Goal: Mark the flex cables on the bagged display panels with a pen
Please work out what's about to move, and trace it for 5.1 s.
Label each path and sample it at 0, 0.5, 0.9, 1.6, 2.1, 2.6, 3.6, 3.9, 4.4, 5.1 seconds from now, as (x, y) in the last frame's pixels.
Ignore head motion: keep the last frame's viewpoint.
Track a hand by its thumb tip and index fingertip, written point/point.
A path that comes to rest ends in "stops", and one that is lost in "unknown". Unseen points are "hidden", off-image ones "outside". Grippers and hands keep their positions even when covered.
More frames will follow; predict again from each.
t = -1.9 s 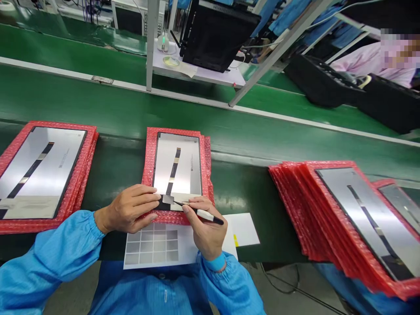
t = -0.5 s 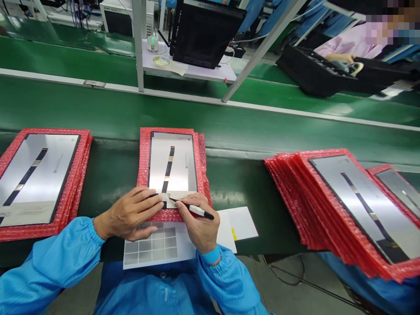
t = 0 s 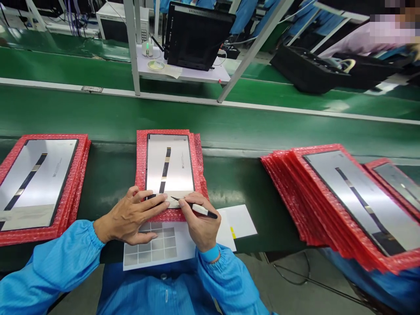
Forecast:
black and white pen-like tweezers: (198, 208) (199, 208) (199, 209) (200, 210) (199, 209) (207, 193) (210, 190) (243, 204) (241, 210) (248, 221)
display panel on red bubble bag: (169, 171) (169, 171) (169, 171) (169, 171) (169, 171) (169, 173) (170, 174) (78, 190) (23, 191) (38, 192)
small gray sticker: (161, 197) (161, 197) (161, 197) (161, 197) (161, 197) (161, 197) (164, 200) (59, 224) outside hidden
left hand: (156, 231)/(169, 204) (154, 225)/(162, 196) (149, 228)/(162, 205) (146, 224)/(160, 200) (158, 231)/(171, 204) (141, 164)/(138, 160) (155, 166)/(145, 153) (67, 179)/(66, 171) (2, 175)/(17, 170) (81, 155)/(76, 141)
right hand: (183, 199)/(185, 202) (184, 199)/(186, 202) (184, 201)/(186, 203) (185, 201)/(187, 204) (184, 201)/(186, 203) (194, 192)/(194, 181) (191, 191)/(191, 178) (223, 195)/(221, 187) (220, 202)/(216, 196) (227, 212)/(223, 205)

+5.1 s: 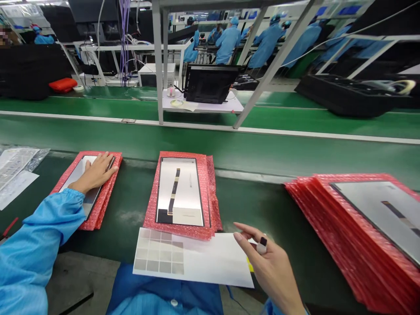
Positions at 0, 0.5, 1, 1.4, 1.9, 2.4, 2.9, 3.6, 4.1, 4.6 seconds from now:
black and white pen-like tweezers: (261, 247) (289, 273) (268, 262) (277, 265) (293, 273) (276, 274) stops
white sheet of gray stickers: (192, 256) (192, 256) (176, 253) (166, 248) (164, 240) stops
left hand: (116, 167)/(114, 156) (126, 209)/(135, 193) (145, 267)/(160, 256) (185, 289)/(197, 277) (233, 301)/(239, 271) (230, 295)/(246, 270) stops
right hand: (237, 233)/(234, 227) (292, 253)/(265, 252) (291, 258)/(254, 253) (292, 260)/(260, 256) (271, 263)/(269, 259) (257, 264)/(256, 262) stops

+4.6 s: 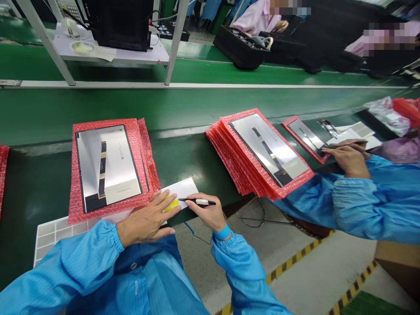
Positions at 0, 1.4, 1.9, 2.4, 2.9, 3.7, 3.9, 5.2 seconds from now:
black and white pen-like tweezers: (199, 201) (200, 201) (212, 196) (140, 186) (128, 182) (127, 182) (128, 182) (133, 179)
small yellow tape piece: hidden hidden (180, 193) (113, 196) (106, 194) stops
left hand: (173, 231)/(181, 208) (172, 231)/(181, 208) (176, 238)/(180, 218) (87, 217)/(92, 207) (86, 218)/(92, 207) (87, 217)/(93, 208) (87, 217)/(93, 208) (94, 229)/(108, 203)
right hand: (187, 201)/(186, 200) (187, 202)/(188, 201) (193, 193)/(195, 193) (123, 189)/(130, 189) (112, 186)/(121, 186) (111, 186)/(120, 186) (112, 186)/(121, 186) (115, 179)/(125, 181)

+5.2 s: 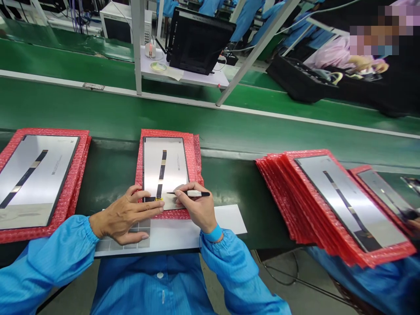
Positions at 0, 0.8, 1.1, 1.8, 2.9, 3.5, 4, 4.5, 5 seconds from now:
black and white pen-like tweezers: (191, 193) (183, 234) (179, 231) (177, 229) (179, 231) (177, 228) (181, 232) (177, 233) (200, 214)
left hand: (144, 230)/(163, 210) (150, 256)/(156, 237) (152, 254)/(158, 232) (152, 259)/(159, 233) (149, 262)/(158, 233) (150, 262)/(159, 234) (149, 263)/(159, 235) (149, 263)/(159, 235) (140, 252)/(149, 243)
right hand: (176, 190)/(180, 193) (169, 230)/(169, 230) (165, 228)/(165, 226) (165, 225)/(165, 224) (165, 230)/(166, 229) (165, 226)/(166, 224) (166, 230)/(167, 228) (164, 232)/(165, 231) (182, 211)/(185, 213)

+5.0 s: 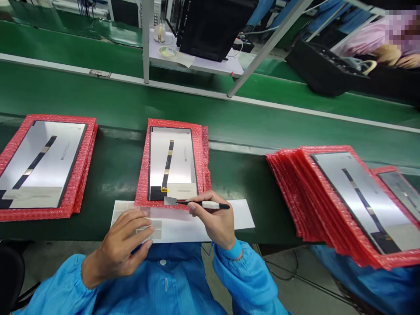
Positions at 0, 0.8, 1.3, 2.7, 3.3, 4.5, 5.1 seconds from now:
black and white pen-like tweezers: (207, 205) (196, 191) (197, 191) (195, 190) (194, 190) (203, 188) (203, 188)
small gray sticker: (170, 200) (165, 190) (165, 189) (165, 190) hidden (165, 190) (165, 190)
left hand: (146, 238)/(155, 230) (148, 200)/(159, 196) (149, 200)/(160, 196) (152, 211)/(165, 194) (154, 223)/(170, 194) (147, 221)/(170, 199) (144, 217)/(167, 197)
right hand: (188, 201)/(192, 203) (180, 188)/(185, 192) (180, 188)/(185, 191) (180, 188)/(184, 191) (181, 188)/(184, 191) (187, 183)/(190, 188) (187, 183)/(191, 188)

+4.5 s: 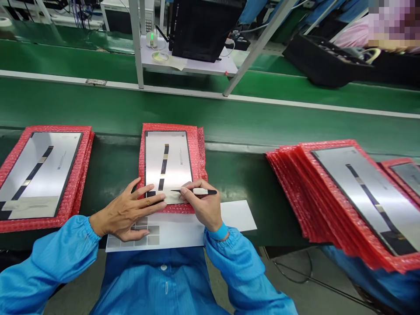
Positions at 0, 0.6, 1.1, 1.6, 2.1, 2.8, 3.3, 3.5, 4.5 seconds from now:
black and white pen-like tweezers: (198, 191) (197, 191) (197, 192) (221, 199) (216, 193) (205, 199) (200, 201) (199, 201) (264, 220)
display panel on red bubble bag: (167, 167) (167, 167) (167, 167) (169, 168) (168, 169) (166, 171) (164, 170) (165, 170) (42, 171)
small gray sticker: (161, 194) (161, 194) (160, 194) (160, 193) (158, 194) (155, 194) (152, 192) (152, 192) (12, 203)
left hand: (145, 226)/(166, 204) (141, 223)/(161, 201) (148, 223)/(165, 197) (142, 172)/(139, 164) (150, 176)/(146, 177) (146, 171)/(150, 171) (144, 170)/(149, 170) (146, 170)/(150, 171) (9, 180)/(7, 184)
right hand: (181, 186)/(186, 191) (181, 186)/(186, 191) (181, 187)/(185, 191) (209, 188)/(201, 191) (195, 193)/(195, 191) (187, 200)/(190, 195) (183, 200)/(187, 195) (183, 198)/(184, 193) (242, 203)/(235, 199)

